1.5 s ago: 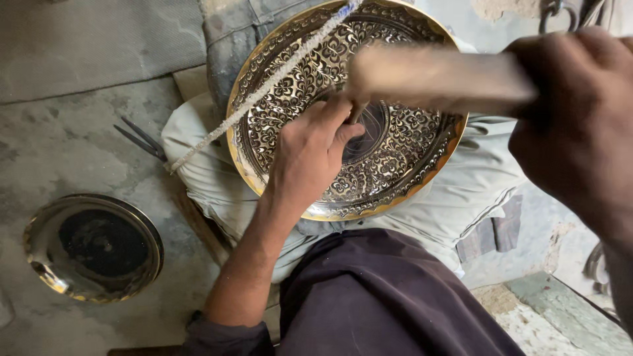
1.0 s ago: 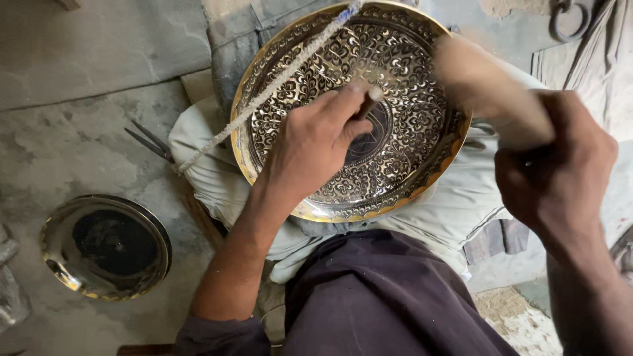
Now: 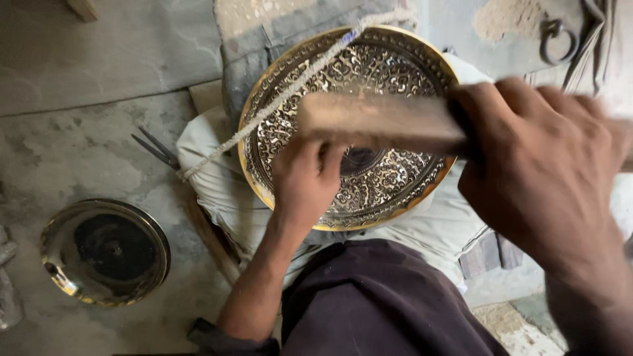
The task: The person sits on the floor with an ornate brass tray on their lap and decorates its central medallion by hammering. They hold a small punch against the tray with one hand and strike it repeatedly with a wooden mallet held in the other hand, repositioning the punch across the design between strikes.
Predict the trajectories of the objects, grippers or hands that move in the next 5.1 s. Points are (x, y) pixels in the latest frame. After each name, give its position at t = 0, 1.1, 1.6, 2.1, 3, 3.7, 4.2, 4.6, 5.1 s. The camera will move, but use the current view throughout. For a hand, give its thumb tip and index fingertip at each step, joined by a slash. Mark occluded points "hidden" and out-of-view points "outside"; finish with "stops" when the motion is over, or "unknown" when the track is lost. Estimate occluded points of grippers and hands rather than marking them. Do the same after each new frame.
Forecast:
wooden mallet stick: (435, 126) (503, 117) (542, 118) (524, 86) (471, 119) (493, 90) (516, 90) (483, 105) (470, 108)
small metal punch: hidden (269, 174) (346, 116) (358, 121) (356, 126) (353, 123) (351, 122) stops
left hand: (347, 138)/(336, 135) (293, 180)/(278, 166) (355, 131)/(352, 102) (362, 139)/(363, 108) (363, 138)/(360, 114) (362, 135)/(357, 116) (359, 134)/(354, 114) (357, 137)/(351, 119) (355, 137)/(348, 120)
right hand: (480, 137)/(467, 102) (411, 168)/(438, 126) (472, 171)/(509, 135) (486, 147)/(534, 95) (507, 121)/(498, 89) (512, 135)/(522, 77) (503, 134)/(530, 75) (506, 132)/(510, 73) (511, 139)/(505, 75)

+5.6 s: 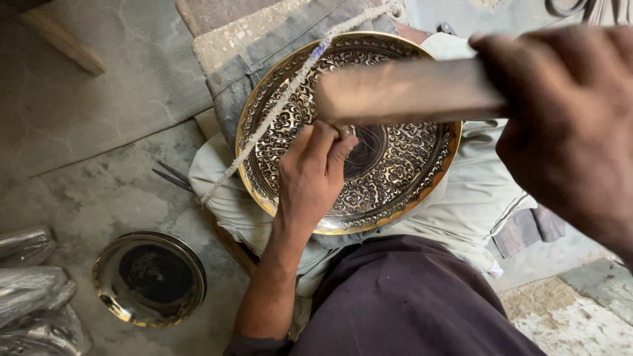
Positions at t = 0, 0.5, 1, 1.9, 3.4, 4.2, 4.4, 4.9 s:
wooden mallet stick: (455, 89) (443, 92) (498, 39) (436, 71) (427, 96) (458, 53) (405, 36) (371, 57)
small metal punch: (342, 132) (343, 136) (336, 128) (331, 131) (328, 143) (314, 108) (313, 112) (322, 117)
left hand: (351, 137)/(341, 124) (353, 139)/(340, 125) (350, 138)/(336, 124) (350, 139)/(335, 130) (349, 141)/(333, 131) (336, 113)/(320, 110) (333, 116)/(320, 115) (337, 114)/(325, 115)
right hand: (515, 97)/(492, 47) (511, 98)/(478, 48) (475, 90)/(487, 9) (513, 100)/(480, 36) (496, 97)/(455, 54) (544, 83)/(535, 16) (494, 81)/(489, 13) (474, 62)/(449, 6)

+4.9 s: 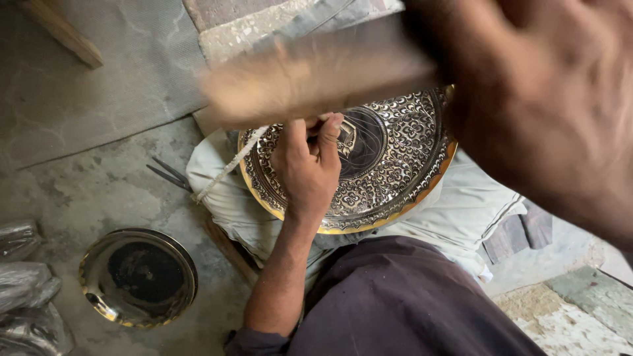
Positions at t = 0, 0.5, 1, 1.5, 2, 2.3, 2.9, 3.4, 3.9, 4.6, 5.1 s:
wooden mallet stick: (376, 59) (381, 67) (384, 65) (380, 58) (447, 67) (528, 62) (467, 73) (483, 59) (498, 43) (551, 62) (541, 169)
small metal punch: (323, 118) (323, 121) (321, 119) (318, 113) (348, 109) (347, 105) (353, 101) (356, 102) (352, 102) (269, 175) (251, 214)
left hand: (338, 115)/(326, 115) (337, 118)/(325, 120) (338, 119)/(325, 123) (341, 118)/(330, 121) (358, 117)/(344, 96) (357, 115)/(348, 84) (355, 114)/(357, 84) (356, 120)/(356, 90) (353, 124)/(348, 94) (296, 177)/(280, 171) (279, 218)/(260, 207)
right hand: (473, 68)/(452, 13) (461, 67)/(434, 13) (459, 63)/(432, 18) (462, 63)/(440, 18) (515, 80)/(494, 53) (522, 116)/(548, 59) (514, 100)/(526, 48) (503, 92)/(499, 66) (480, 83)/(508, 34) (517, 120)/(549, 71) (519, 140)/(514, 145)

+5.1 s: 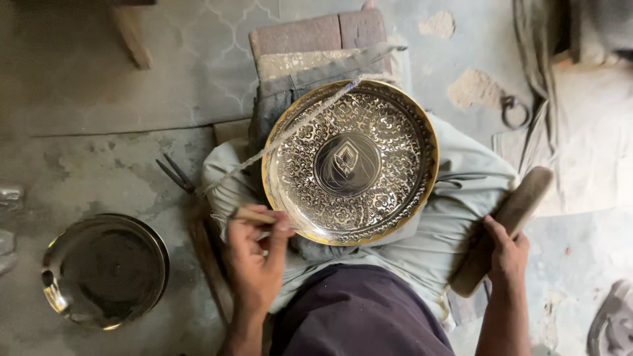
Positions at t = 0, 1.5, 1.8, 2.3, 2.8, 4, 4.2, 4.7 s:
wooden mallet stick: (501, 232) (497, 233) (498, 231) (504, 128) (394, 112) (490, 120) (464, 124) (436, 114)
small metal punch: (259, 217) (316, 149) (323, 149) (322, 153) (327, 155) (373, 144) (365, 141) (352, 144)
left hand: (283, 225)/(268, 213) (329, 153)/(322, 145) (338, 151)/(332, 151) (337, 152)/(330, 154) (339, 158)/(333, 155) (360, 153)/(369, 141) (359, 152)/(362, 138) (357, 158)/(353, 139)
right hand: (486, 205)/(482, 210) (480, 205)/(480, 208) (480, 206)/(481, 209) (470, 168)/(506, 135) (435, 122)/(411, 75) (463, 157)/(479, 124) (463, 144)/(475, 117) (455, 135)/(459, 97)

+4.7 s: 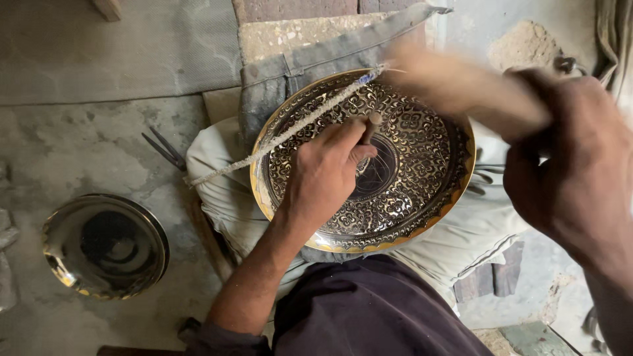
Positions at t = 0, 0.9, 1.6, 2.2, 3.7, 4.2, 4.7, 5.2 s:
wooden mallet stick: (490, 99) (557, 101) (447, 108) (404, 79) (537, 75) (581, 137) (548, 103) (548, 124)
small metal punch: (369, 131) (378, 130) (353, 139) (332, 142) (375, 126) (405, 125) (390, 124) (346, 136)
left hand: (374, 148)/(371, 125) (377, 145)/(388, 111) (362, 145)/(354, 132) (352, 146)/(339, 140) (382, 143)/(381, 115) (389, 138)/(405, 111) (385, 136)/(391, 114) (363, 146)/(348, 130)
right hand: (512, 131)/(531, 79) (544, 147)/(552, 111) (507, 124)/(476, 69) (494, 101)/(480, 28) (547, 123)/(537, 80) (531, 160)/(570, 111) (535, 147)/(557, 108) (565, 167)/(572, 116)

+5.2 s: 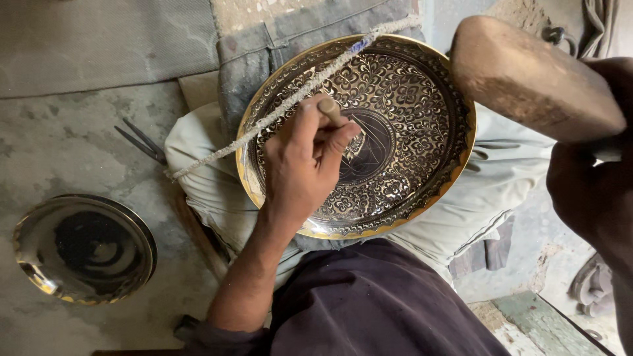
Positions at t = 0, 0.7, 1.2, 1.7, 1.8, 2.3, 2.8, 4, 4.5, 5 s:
wooden mallet stick: (549, 91) (445, 83) (453, 61) (454, 98) (446, 78) (458, 107) (466, 109) (491, 112) (517, 106) (532, 110)
small metal punch: (335, 115) (333, 120) (334, 118) (335, 125) (335, 118) (336, 129) (347, 126) (373, 119) (376, 119) (383, 116)
left hand: (355, 126)/(337, 109) (354, 127)/(336, 121) (352, 126)/(337, 112) (352, 128)/(338, 105) (352, 127)/(338, 106) (348, 129)/(338, 119) (359, 134)/(345, 118) (379, 135)/(383, 103) (380, 138)/(381, 103) (379, 139)/(377, 115)
right hand: (566, 136)/(576, 79) (537, 103)/(492, 35) (516, 74)/(491, 37) (534, 105)/(498, 48) (530, 127)/(510, 51) (519, 98)/(494, 58) (545, 111)/(518, 75) (546, 140)/(529, 92) (537, 148)/(529, 108) (513, 148)/(519, 115)

